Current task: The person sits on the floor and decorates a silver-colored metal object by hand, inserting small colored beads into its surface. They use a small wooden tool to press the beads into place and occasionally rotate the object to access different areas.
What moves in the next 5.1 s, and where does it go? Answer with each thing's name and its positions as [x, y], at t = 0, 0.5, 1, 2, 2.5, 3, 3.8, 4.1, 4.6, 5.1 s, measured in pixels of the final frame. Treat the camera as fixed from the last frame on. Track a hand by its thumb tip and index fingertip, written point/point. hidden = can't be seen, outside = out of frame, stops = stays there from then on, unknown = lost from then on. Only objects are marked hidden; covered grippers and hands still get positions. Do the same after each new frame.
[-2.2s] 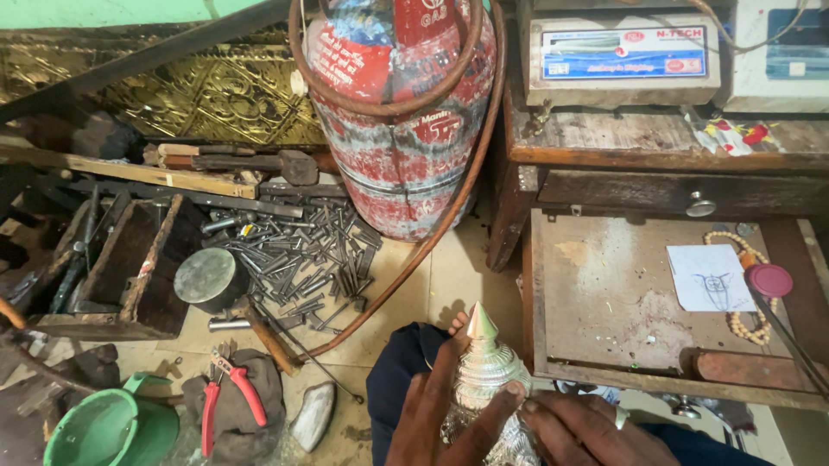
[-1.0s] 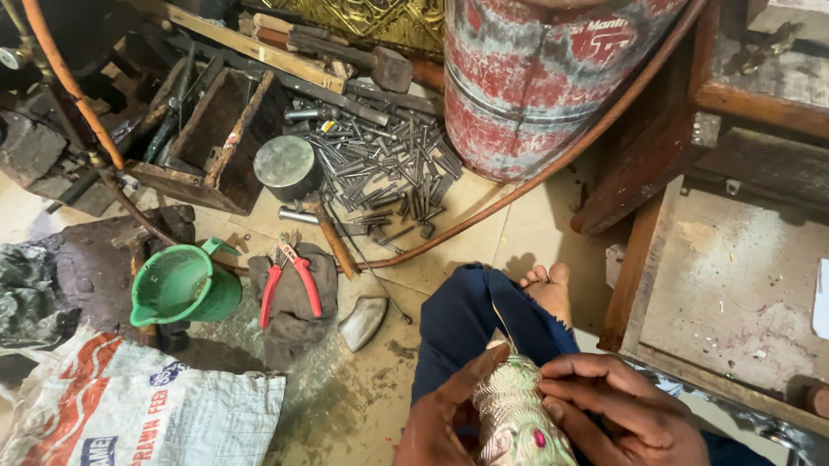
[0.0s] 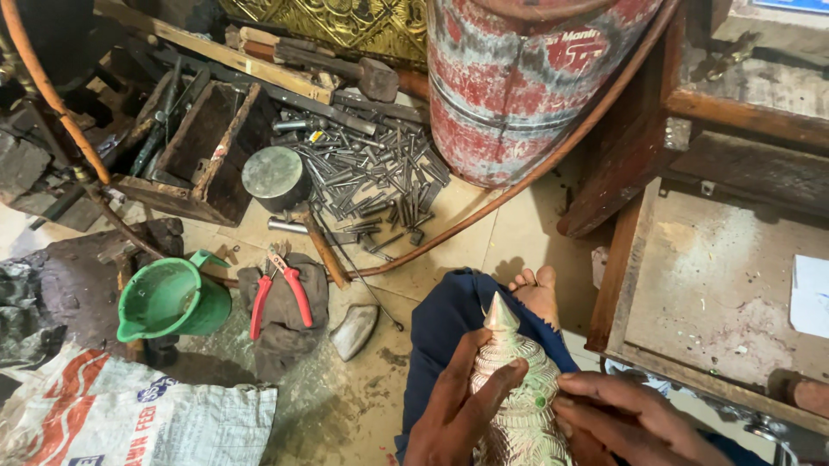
embossed silver crown with colored stones: [513, 395] [510, 398] [511, 397] [534, 397] [576, 409] [580, 405] [534, 414] [499, 379] [438, 298] [376, 334]
left hand: [505, 409]/[519, 371] [509, 406]/[530, 375] [514, 409]/[537, 374] [514, 401]/[539, 367] [553, 401]/[580, 368] [594, 409]/[600, 383] [501, 379]/[528, 360] [497, 312]/[512, 288] [458, 259]/[472, 250] [372, 259]/[399, 260]
right hand: [573, 441]/[560, 402] [564, 422]/[572, 390] [562, 421]/[566, 393] [591, 443]/[586, 400] outside/[624, 428] outside/[636, 426] outside outside outside [739, 435]/[737, 426]

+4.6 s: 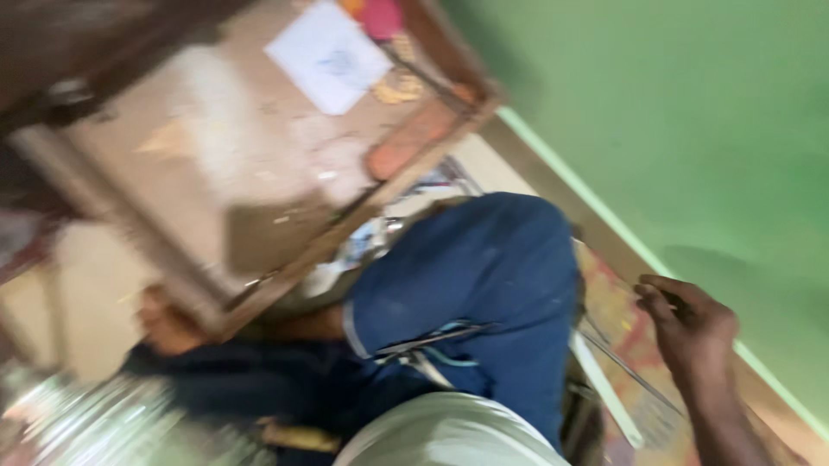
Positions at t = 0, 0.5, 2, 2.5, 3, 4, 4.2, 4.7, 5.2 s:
embossed silver crown with colored stones: [110, 430] outside outside [186, 456] [272, 377] [339, 382] [333, 388] stops
steel dapping cube with round hollows: hidden hidden hidden hidden hidden [422, 275] [441, 277] [436, 275] [464, 264]
left hand: [62, 385]/[76, 347] outside outside unknown
right hand: [644, 289]/[646, 277] [404, 214]/[400, 205] [128, 269]/[131, 288] unknown

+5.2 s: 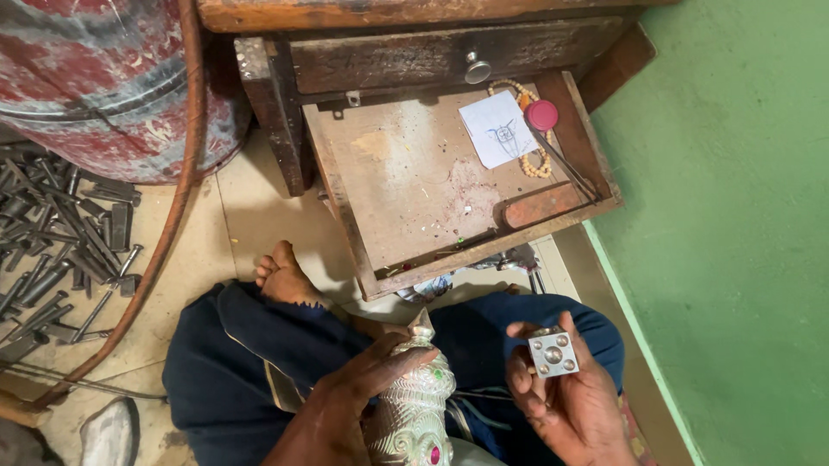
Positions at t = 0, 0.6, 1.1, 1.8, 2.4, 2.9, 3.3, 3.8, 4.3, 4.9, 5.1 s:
embossed silver crown with colored stones: [413, 404] [415, 406] [413, 409] [413, 410] [414, 411] [410, 418] [407, 416] [405, 418] [420, 421] [407, 431] [417, 433]
steel dapping cube with round hollows: [552, 352] [551, 357] [533, 357] [526, 363] [511, 388] [459, 388] [446, 389] hidden hidden hidden hidden
left hand: [413, 445]/[425, 356] [410, 450]/[428, 361] [416, 453]/[429, 358] [407, 451]/[432, 353] outside/[430, 362] outside/[422, 359] outside/[410, 362] outside/[418, 351] [434, 457]/[422, 353] outside/[410, 363] outside/[420, 370]
right hand: [571, 319]/[513, 332] [565, 321]/[515, 343] [557, 328]/[525, 334] [563, 335]/[514, 329] [504, 345]/[502, 361] [466, 348]/[462, 353] [444, 356]/[445, 353] [437, 396]/[442, 375] [472, 408]/[459, 390] [455, 426]/[434, 399] [450, 431]/[433, 400]

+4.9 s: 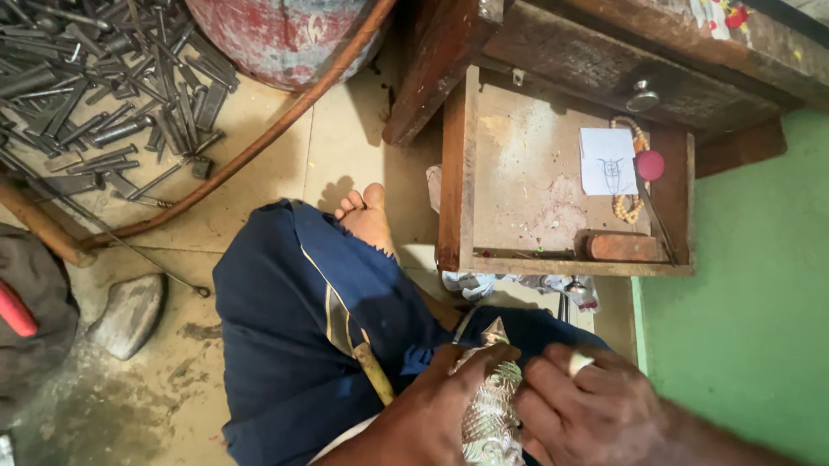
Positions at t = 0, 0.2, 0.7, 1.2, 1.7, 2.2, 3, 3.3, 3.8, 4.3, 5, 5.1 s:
embossed silver crown with colored stones: [491, 408] [492, 412] [498, 418] [491, 410] [491, 398] [469, 376] [471, 374] [475, 372] [489, 376] [473, 376] [477, 390] [472, 389]
steel dapping cube with round hollows: hidden hidden hidden hidden hidden hidden [583, 399] [537, 379] hidden hidden hidden hidden
left hand: [500, 453]/[508, 346] [501, 449]/[508, 355] outside/[516, 363] [498, 465]/[513, 359] [495, 453]/[501, 346] [468, 409]/[487, 353] [467, 416]/[477, 362] [470, 401]/[480, 360] [495, 386]/[499, 346] [480, 391]/[474, 320] [484, 414]/[481, 357] [469, 384]/[470, 348]
right hand: [533, 419]/[528, 387] [531, 422]/[528, 388] [541, 436]/[540, 413] [524, 418]/[529, 390] [545, 397]/[554, 383] [611, 396]/[619, 400] [547, 382]/[565, 378] [506, 372]/[525, 363] [533, 416]/[538, 399] [507, 403]/[508, 389] [510, 379]/[506, 366] [508, 374]/[502, 353]

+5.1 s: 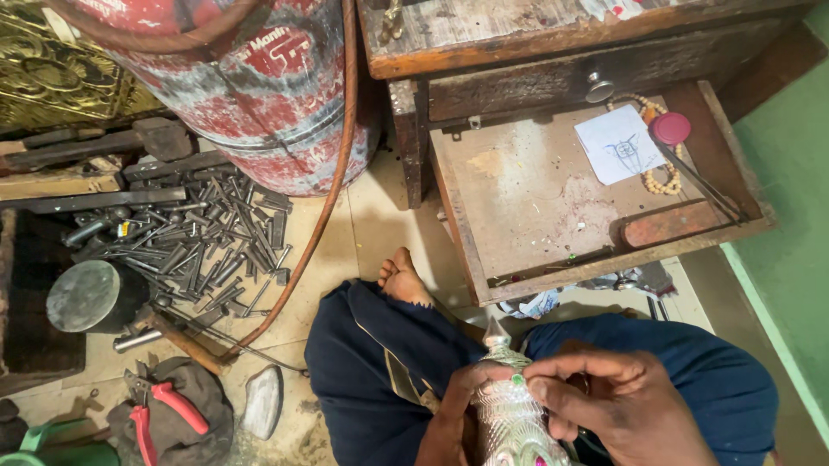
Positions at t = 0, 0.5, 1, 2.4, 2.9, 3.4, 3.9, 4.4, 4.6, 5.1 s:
embossed silver crown with colored stones: [509, 414] [509, 417] [508, 419] [529, 364] [503, 371] [435, 386] [381, 369] [384, 384] [388, 388] [386, 393]
steel dapping cube with round hollows: hidden hidden hidden [629, 424] [629, 424] [558, 416] [508, 410] [366, 358] [362, 355] [330, 359]
left hand: [497, 411]/[503, 375] [501, 400]/[508, 371] [507, 430]/[513, 403] outside/[525, 338] outside/[476, 310] outside/[418, 334] [400, 438]/[367, 326] [403, 446]/[382, 347] stops
right hand: [542, 393]/[534, 373] [540, 395]/[535, 379] [555, 427]/[558, 412] [682, 391]/[672, 364] [633, 428]/[616, 408] [523, 429]/[524, 424] [536, 437]/[521, 416] [522, 355]/[495, 325] [517, 328]/[491, 330] [494, 322]/[469, 321]

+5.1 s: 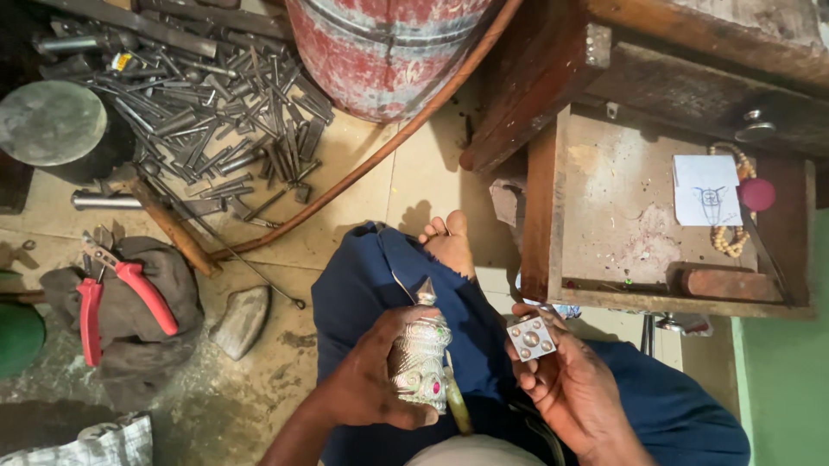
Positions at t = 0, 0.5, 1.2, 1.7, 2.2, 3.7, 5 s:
embossed silver crown with colored stones: [420, 360] [431, 365] [437, 365] [436, 363] [435, 359] [424, 351] [425, 350]
steel dapping cube with round hollows: [531, 338] [533, 342] [483, 334] [488, 343] [435, 344] hidden [328, 304]
left hand: [430, 419]/[431, 313] [437, 425]/[445, 318] [445, 425]/[456, 319] [443, 419]/[455, 317] [447, 411]/[452, 308] [433, 410]/[441, 312] [432, 412]/[437, 307]
right hand: [550, 324]/[516, 312] [564, 329]/[541, 322] [556, 359]/[532, 316] [565, 337]/[538, 330] [507, 323]/[501, 331] [461, 337]/[447, 318] [470, 322]/[462, 318]

